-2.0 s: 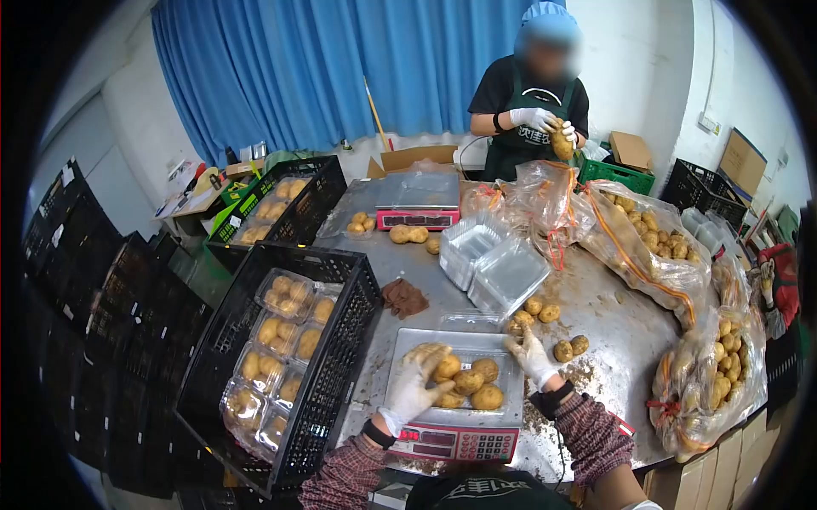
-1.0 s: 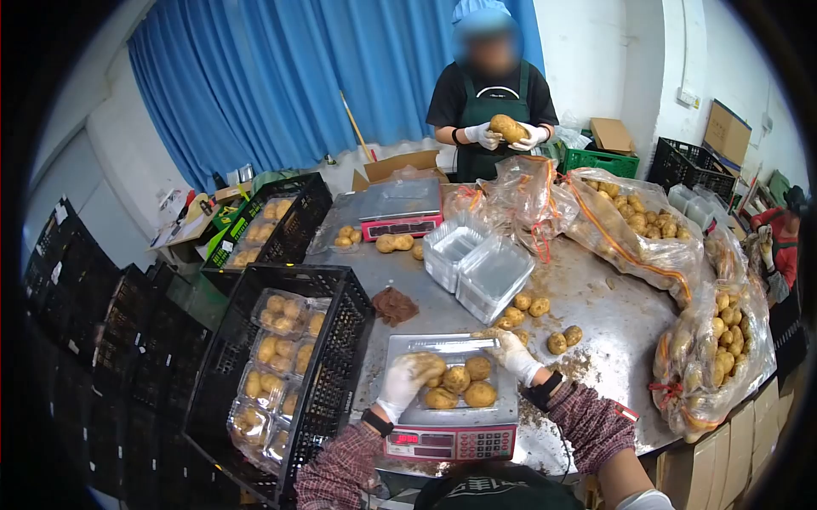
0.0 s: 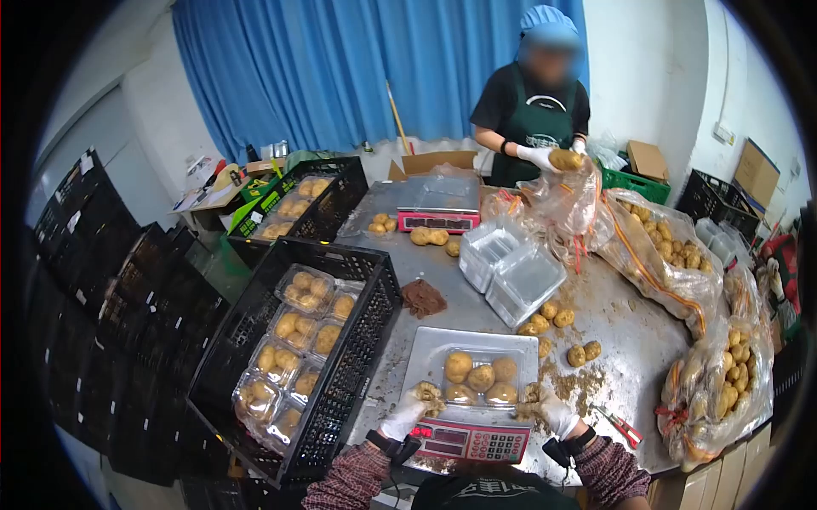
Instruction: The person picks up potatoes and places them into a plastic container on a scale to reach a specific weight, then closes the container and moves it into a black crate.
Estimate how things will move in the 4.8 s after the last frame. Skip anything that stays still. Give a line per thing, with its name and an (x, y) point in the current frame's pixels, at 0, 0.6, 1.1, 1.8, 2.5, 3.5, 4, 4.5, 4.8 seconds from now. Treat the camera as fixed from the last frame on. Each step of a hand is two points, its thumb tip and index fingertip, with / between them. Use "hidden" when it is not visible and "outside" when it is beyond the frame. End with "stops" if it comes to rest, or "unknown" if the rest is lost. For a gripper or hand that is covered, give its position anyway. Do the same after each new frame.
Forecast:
clear clamshell container of potatoes: (481, 379) (450, 358) (459, 371) (459, 383) (456, 386) (475, 385) stops
large round yellow potato: (458, 366) (418, 342) (429, 357) (435, 372) (435, 372) (436, 374) (447, 370) (464, 391) (464, 395)
left hand: (439, 403)/(439, 396) (373, 398)/(387, 374) (403, 403)/(405, 390) (435, 418)/(414, 389) (433, 417)/(418, 392) (435, 391)/(442, 361) (452, 394)/(442, 355) (471, 412)/(459, 378) (469, 418)/(458, 383)
right hand: (517, 408)/(519, 399) (507, 391)/(517, 385) (507, 396)/(514, 390) (487, 409)/(477, 387) (484, 396)/(479, 378) (500, 420)/(499, 402) (485, 404)/(498, 363) (468, 408)/(473, 361) (477, 405)/(482, 364)

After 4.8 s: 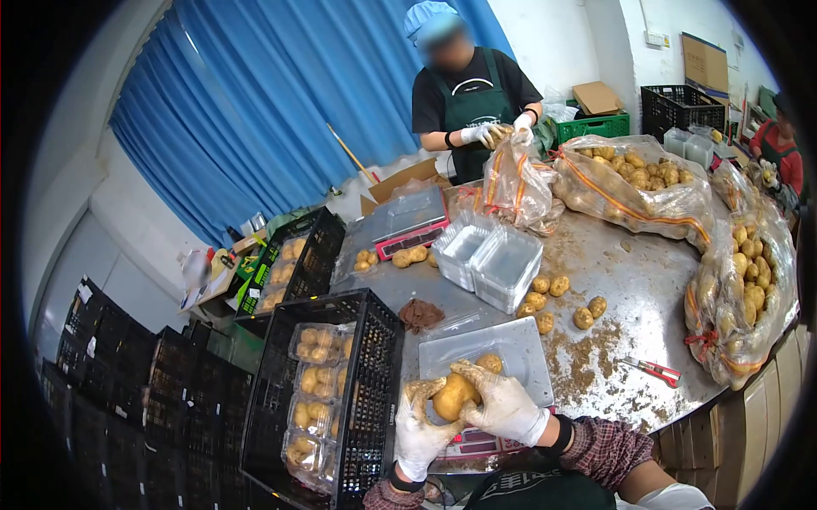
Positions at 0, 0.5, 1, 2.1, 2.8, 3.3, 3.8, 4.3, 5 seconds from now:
clear clamshell container of potatoes: (471, 381) (471, 381) (471, 381) (466, 384) (463, 385) (453, 389) (288, 366) (249, 371) (265, 344)
large round yellow potato: (454, 397) (454, 400) (457, 404) (442, 383) (442, 381) (442, 385) (293, 352) (249, 378) hidden
clear plastic clamshell container: (488, 256) (488, 256) (488, 256) (488, 256) (488, 256) (488, 256) (488, 256) (486, 256) (472, 370)
left hand: (466, 415)/(441, 387) (466, 421)/(434, 391) (462, 426)/(439, 398) (441, 388)/(431, 376) (429, 419)/(434, 412) (439, 421)/(440, 418) (322, 390)/(322, 370) (249, 377)/(260, 373) (295, 340)/(288, 325)
right hand: (466, 403)/(459, 364) (458, 421)/(449, 372) (460, 427)/(454, 373) (481, 347)/(480, 310) (513, 397)/(515, 384) (522, 386)/(518, 383) (370, 380)/(368, 357) (464, 268)/(466, 261) (486, 385)/(489, 384)

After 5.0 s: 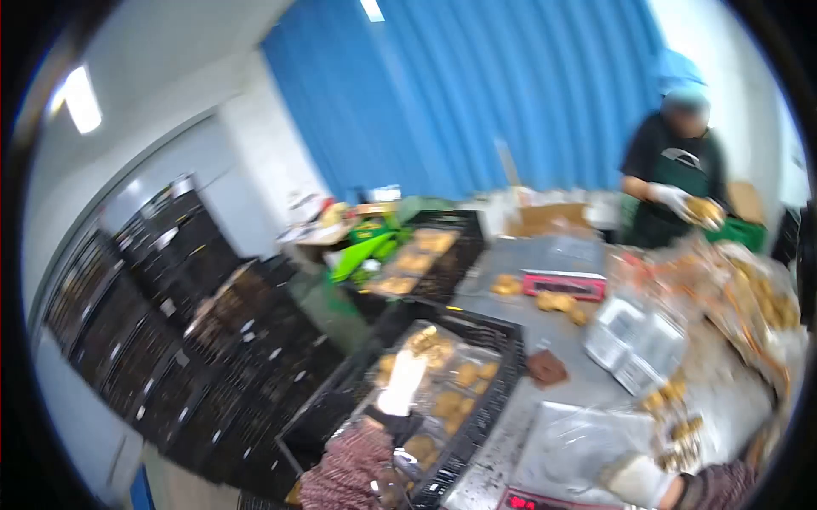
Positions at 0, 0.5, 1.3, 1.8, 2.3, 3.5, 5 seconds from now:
clear clamshell container of potatoes: (415, 361) (421, 372) (431, 390) stops
large oval yellow potato: hidden hidden hidden (700, 493) (691, 491) (655, 505) (582, 476)
left hand: (434, 356)/(430, 335) outside/(662, 483) unknown

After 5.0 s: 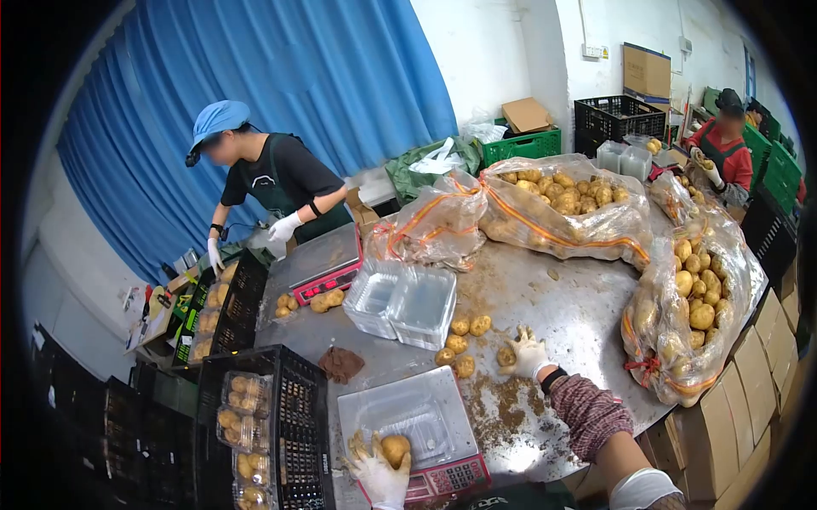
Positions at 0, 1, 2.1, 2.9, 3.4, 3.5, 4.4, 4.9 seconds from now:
small yellow potato: (507, 356) (489, 437) (507, 433) (494, 431) (507, 432) (510, 431) (525, 458) (514, 463)
small blemished potato: (523, 339) hidden hidden hidden (567, 410) (567, 410) (550, 421) (530, 429)
left hand: (406, 457)/(375, 435) (459, 428)/(491, 420) (490, 428)/(518, 432) (472, 426)/(504, 427) (479, 427)/(512, 425) (483, 428)/(513, 424) (513, 426)/(534, 423) (498, 428)/(529, 429)
right hand: (504, 370)/(510, 341) (517, 435)/(511, 415) (527, 426)/(523, 417) (532, 434)/(544, 424) (521, 431)/(521, 402) (512, 441)/(513, 410) (530, 437)/(539, 403) (535, 416)/(532, 397)

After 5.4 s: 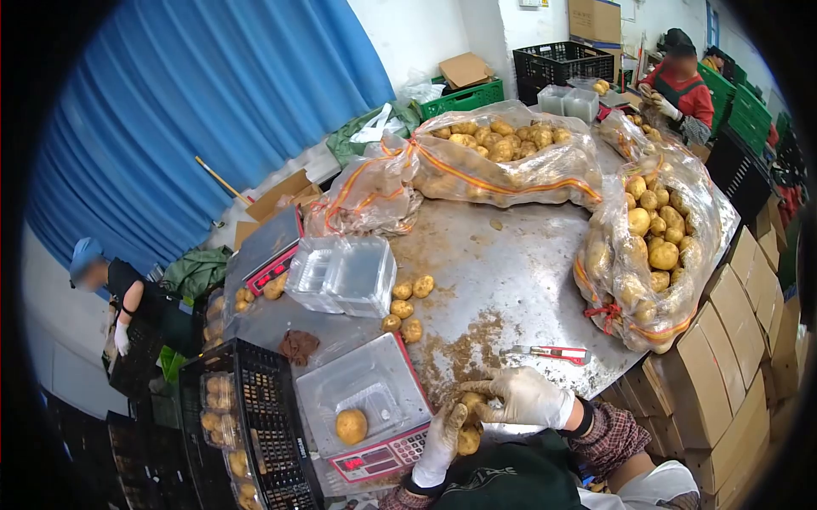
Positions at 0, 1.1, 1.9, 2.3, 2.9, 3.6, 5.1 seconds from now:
small yellow potato: (466, 440) (462, 442) (506, 444) (484, 444) (446, 428) (464, 436) (462, 445)
small blemished potato: (470, 407) (466, 407) (611, 479) hidden hidden hidden hidden
muddy yellow potato: (411, 329) (411, 329) (411, 329) (411, 329) (439, 344) (458, 408) (458, 407)
left hand: (456, 405)/(479, 401) (441, 404)/(477, 403) (525, 423)/(525, 407) (492, 421)/(500, 411) (424, 399)/(443, 386) (434, 402)/(456, 388) (442, 418)/(464, 405)
right hand: (480, 412)/(468, 390) (483, 407)/(475, 388) (608, 481)/(603, 471) (513, 406)/(519, 398) (438, 356)/(429, 333) (452, 395)/(442, 377) (455, 401)/(449, 389)

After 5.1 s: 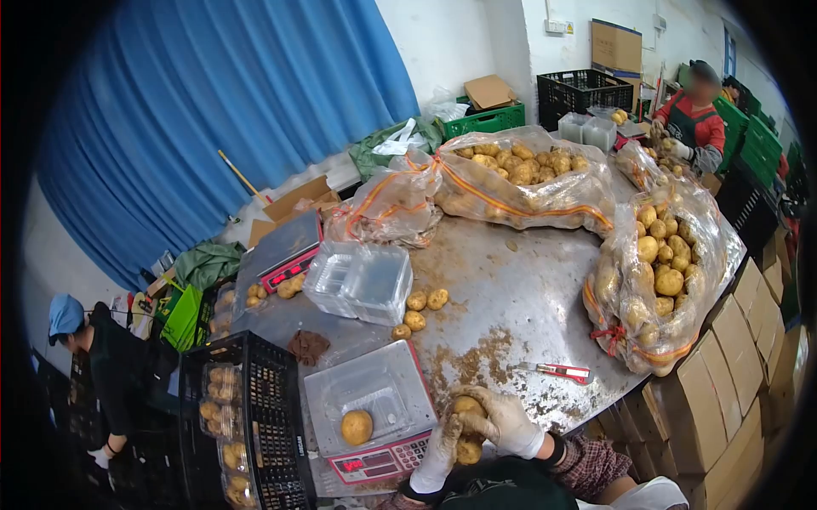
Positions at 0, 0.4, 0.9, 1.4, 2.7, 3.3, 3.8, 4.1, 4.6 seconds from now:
small yellow potato: (467, 450) (450, 443) (449, 453) (431, 456) (336, 410) stops
muddy yellow potato: (467, 412) (453, 409) (452, 418) (432, 418) (343, 399) (386, 420) stops
speckled yellow potato: (437, 298) (437, 298) (437, 298) (437, 298) (437, 298) (432, 304) (464, 413) (446, 414) (463, 401)
left hand: (453, 419)/(473, 411) (428, 410)/(461, 401) (423, 418)/(459, 409) (406, 421)/(443, 407) (347, 403)/(337, 386) (364, 434)/(355, 414) (459, 409)/(481, 399) (425, 407)/(460, 400) (446, 410)/(435, 397)
right hand: (467, 403)/(462, 392) (473, 404)/(472, 374) (471, 386)/(471, 386) (464, 394)/(472, 401) (442, 333)/(453, 329) (431, 321)/(431, 296) (455, 413)/(456, 398) (489, 377)/(488, 358) (476, 387)/(462, 403)

